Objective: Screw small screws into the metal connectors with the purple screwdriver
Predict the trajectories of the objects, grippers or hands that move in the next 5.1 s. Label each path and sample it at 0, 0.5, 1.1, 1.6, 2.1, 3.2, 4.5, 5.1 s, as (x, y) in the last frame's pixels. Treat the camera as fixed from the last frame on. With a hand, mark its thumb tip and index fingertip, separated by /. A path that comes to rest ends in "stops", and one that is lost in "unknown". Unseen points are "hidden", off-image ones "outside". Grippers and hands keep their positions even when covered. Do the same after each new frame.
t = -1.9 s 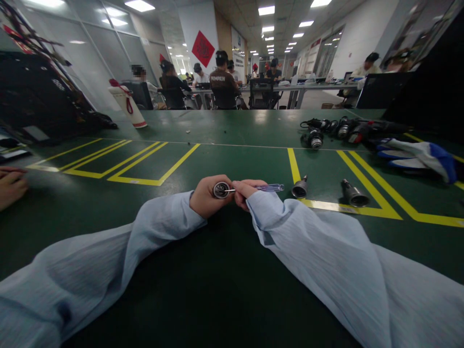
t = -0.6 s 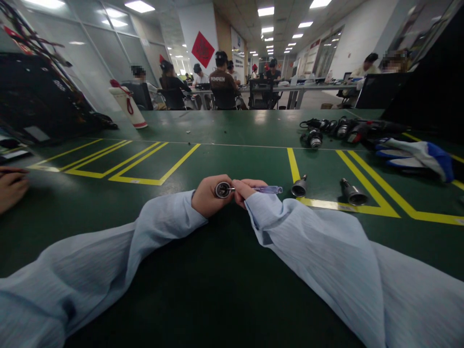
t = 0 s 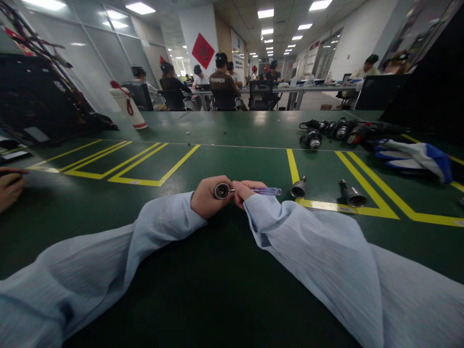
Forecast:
metal connector: (222, 190) (220, 189) (225, 195) (222, 191) (221, 191) (226, 192) (207, 290) (224, 317)
purple screwdriver: (260, 190) (262, 191) (261, 188) (260, 189) (261, 187) hidden (265, 199) (293, 232)
left hand: (236, 197)/(231, 195) (236, 194)/(229, 193) (237, 198)/(231, 199) (236, 198)/(232, 197) (236, 197)/(231, 196) (232, 190)/(234, 195) outside (228, 329)/(236, 319)

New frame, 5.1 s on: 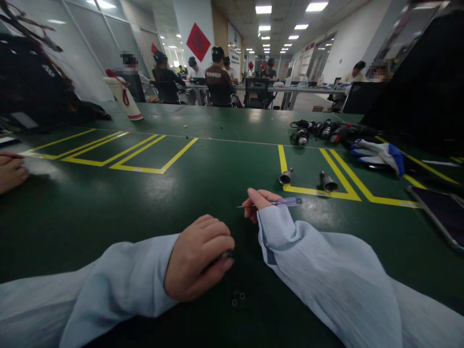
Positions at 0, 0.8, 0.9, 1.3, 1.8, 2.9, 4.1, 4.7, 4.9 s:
metal connector: (226, 255) (212, 228) (212, 228) (221, 221) (226, 211) (227, 207) (229, 212) stops
purple screwdriver: (277, 202) (264, 248) (264, 248) (269, 236) (277, 223) (272, 226) (262, 238) (261, 246) (258, 258)
left hand: (229, 259)/(234, 258) (217, 215)/(222, 230) (216, 215)/(223, 230) (226, 233)/(232, 216) (228, 223)/(234, 201) (232, 210)/(235, 200) (234, 216)/(234, 203) stops
right hand: (246, 188)/(243, 207) (224, 262)/(245, 286) (223, 263)/(246, 288) (235, 235)/(249, 271) (239, 210)/(244, 221) (236, 207)/(239, 218) (224, 258)/(241, 273) (222, 275)/(242, 287) (214, 276)/(242, 292)

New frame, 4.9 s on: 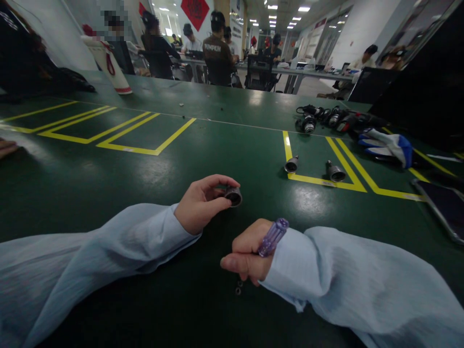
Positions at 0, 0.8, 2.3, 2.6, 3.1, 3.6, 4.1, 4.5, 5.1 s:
metal connector: (233, 197) (235, 195) (233, 197) (231, 195) (229, 192) (228, 192) (227, 185) (233, 189) (232, 191)
purple screwdriver: (267, 246) (285, 212) (279, 225) (279, 223) (270, 231) (267, 246) (284, 208) (277, 218) (270, 221)
small dark screw: (238, 291) (238, 291) (238, 291) (238, 291) (238, 291) (236, 284) (227, 227) hidden hidden
left hand: (236, 203)/(239, 186) (237, 204)/(239, 183) (237, 201)/(242, 189) (235, 198)/(238, 188) (232, 195)/(235, 185) (233, 195)/(235, 184) (232, 191)/(233, 174) (238, 196)/(238, 176) (236, 190)/(240, 178)
right hand: (219, 266)/(249, 281) (246, 199)/(246, 203) (239, 208)/(235, 212) (241, 209)/(238, 212) (230, 256)/(240, 271) (226, 260)/(246, 283) (247, 206)/(244, 225) (249, 200)/(245, 199) (246, 201)/(241, 203)

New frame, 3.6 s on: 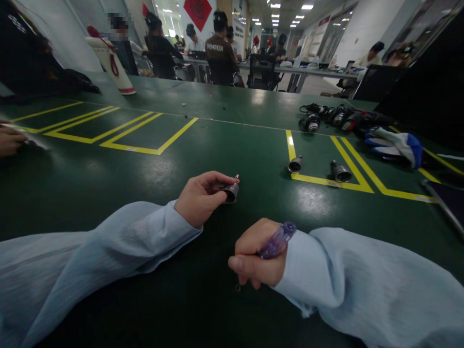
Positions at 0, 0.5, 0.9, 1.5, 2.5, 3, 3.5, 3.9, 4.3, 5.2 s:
metal connector: (230, 192) (229, 186) (235, 190) (234, 192) (228, 185) (205, 160) (206, 161) (200, 157) (217, 162) (215, 179)
purple screwdriver: (270, 249) (289, 211) (281, 220) (273, 223) (273, 222) (286, 191) (273, 187) (265, 172) (268, 169) (258, 194)
small dark screw: (238, 288) (229, 228) hidden hidden hidden hidden hidden hidden hidden hidden
left hand: (236, 196)/(237, 184) (234, 192)/(236, 175) (241, 197)/(240, 176) (238, 191)/(242, 178) (231, 183)/(237, 172) (212, 160)/(210, 151) (213, 159)/(210, 151) (209, 155)/(205, 149) (224, 172)/(222, 152) (229, 185)/(223, 183)
right hand: (227, 264)/(248, 288) (249, 208)/(246, 228) (252, 201)/(248, 200) (248, 202)/(243, 204) (251, 204)/(244, 206) (256, 178)/(258, 183) (246, 176)/(248, 180) (241, 166)/(243, 169) (242, 164)/(240, 169) (234, 189)/(235, 189)

